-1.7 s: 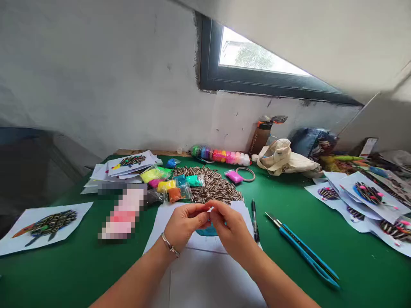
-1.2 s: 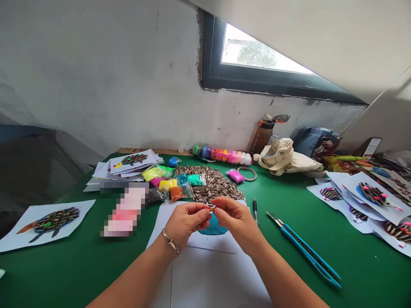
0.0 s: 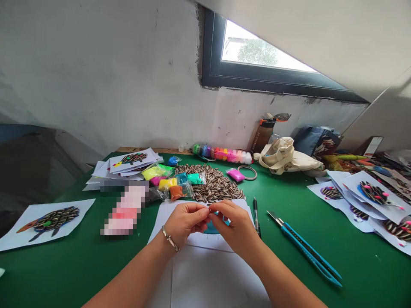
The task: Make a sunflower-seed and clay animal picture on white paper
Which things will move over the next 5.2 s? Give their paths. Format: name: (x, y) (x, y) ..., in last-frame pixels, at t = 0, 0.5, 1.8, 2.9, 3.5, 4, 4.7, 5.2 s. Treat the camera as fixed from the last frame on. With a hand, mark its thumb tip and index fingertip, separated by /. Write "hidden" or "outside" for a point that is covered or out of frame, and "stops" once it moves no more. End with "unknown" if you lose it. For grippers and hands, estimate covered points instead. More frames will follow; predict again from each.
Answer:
left hand: (214, 210)/(211, 216) (215, 211)/(210, 217) (208, 202)/(201, 210) (209, 203)/(202, 213) (210, 206)/(205, 209) (209, 205)/(204, 208) (206, 213)/(206, 218) (208, 217)/(208, 223)
right hand: (212, 214)/(207, 216) (214, 215)/(210, 222) (220, 204)/(223, 215) (216, 209)/(217, 214) (218, 207)/(215, 204) (218, 206)/(215, 206) (217, 216)/(210, 211) (209, 225)/(199, 226)

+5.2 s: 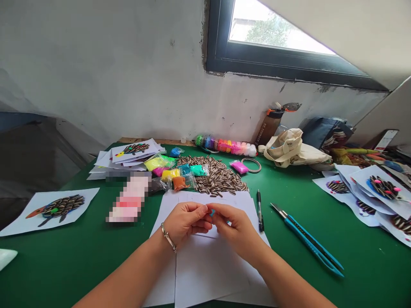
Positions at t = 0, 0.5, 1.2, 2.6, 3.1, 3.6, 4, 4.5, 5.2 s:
left hand: (211, 207)/(211, 214) (211, 209)/(210, 212) (210, 208)/(207, 213) (209, 205)/(203, 214) (209, 204)/(205, 210) (208, 203)/(203, 211) (207, 203)/(203, 209) stops
right hand: (213, 216)/(202, 216) (217, 218)/(205, 209) (221, 206)/(216, 210) (224, 204)/(224, 213) (222, 207)/(218, 208) (222, 206)/(220, 215) (222, 205)/(221, 216) (220, 208)/(218, 211) (221, 206)/(219, 212)

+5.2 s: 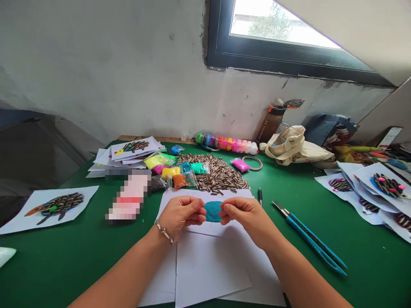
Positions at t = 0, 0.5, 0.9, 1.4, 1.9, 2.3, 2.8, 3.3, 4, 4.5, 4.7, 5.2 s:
small orange clay piece: hidden (220, 203) (222, 200) (222, 200) (222, 200) hidden hidden hidden (221, 223) (224, 225) stops
right hand: (222, 204)/(219, 210) (225, 199)/(219, 205) (224, 203)/(221, 201) (226, 202)/(220, 200) (228, 201)/(223, 201) (227, 201)/(224, 195) (222, 202)/(221, 209) (229, 220)/(219, 216) (225, 226)/(219, 227) (230, 226)/(223, 227) (228, 227)/(223, 228) (227, 227)/(220, 228)

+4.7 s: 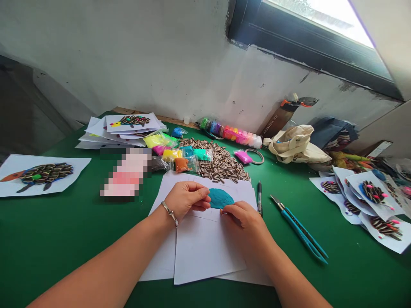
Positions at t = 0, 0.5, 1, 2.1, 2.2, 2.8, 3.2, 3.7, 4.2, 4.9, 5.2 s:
right hand: (227, 214)/(222, 215) (226, 214)/(218, 214) (230, 214)/(220, 215) (232, 219)/(219, 217) (231, 221)/(220, 220) (231, 218)/(220, 218) (232, 218)/(221, 218) (232, 218)/(220, 215) (234, 217)/(221, 215) (233, 219)/(220, 217) (232, 221)/(222, 222)

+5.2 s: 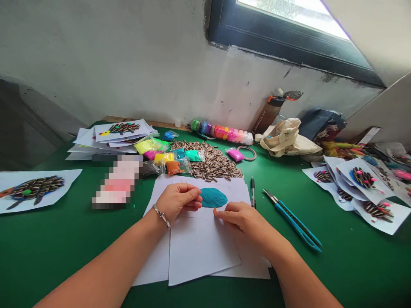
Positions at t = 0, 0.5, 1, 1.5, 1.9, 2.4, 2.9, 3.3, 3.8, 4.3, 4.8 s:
small orange clay piece: hidden hidden hidden hidden (194, 184) (202, 193) (202, 200) (203, 205) (203, 211) stops
left hand: (206, 190)/(200, 193) (206, 189)/(200, 193) (206, 189)/(200, 193) (203, 185)/(201, 192) (198, 184)/(197, 183) (207, 192)/(207, 191) (201, 185)/(198, 187) (200, 186)/(198, 188) (198, 187)/(199, 189) (197, 208)/(206, 209) (198, 208)/(206, 209)
right hand: (224, 219)/(215, 221) (227, 219)/(213, 216) (225, 218)/(216, 221) (230, 206)/(220, 204) (216, 193)/(206, 192) (204, 197)/(198, 199) (209, 207)/(206, 216) (206, 208)/(203, 212) (216, 205)/(205, 211) (221, 222)/(206, 215) (215, 223)/(204, 213)

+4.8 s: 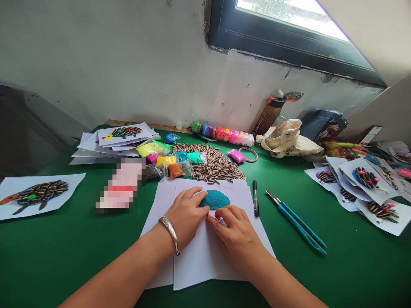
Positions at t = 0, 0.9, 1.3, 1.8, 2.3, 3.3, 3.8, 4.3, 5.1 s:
left hand: (201, 211)/(209, 211) (183, 195)/(200, 193) (198, 211)/(210, 214) (193, 209)/(208, 208) (194, 211)/(207, 213) (196, 215)/(215, 210) (197, 215)/(215, 209) (196, 217)/(213, 213) (202, 208)/(209, 202)
right hand: (219, 226)/(207, 216) (223, 223)/(210, 219) (220, 224)/(208, 216) (221, 221)/(208, 213) (223, 218)/(211, 211) (227, 215)/(218, 211) (233, 215)/(221, 207) (237, 226)/(219, 218) (237, 182)/(234, 188)

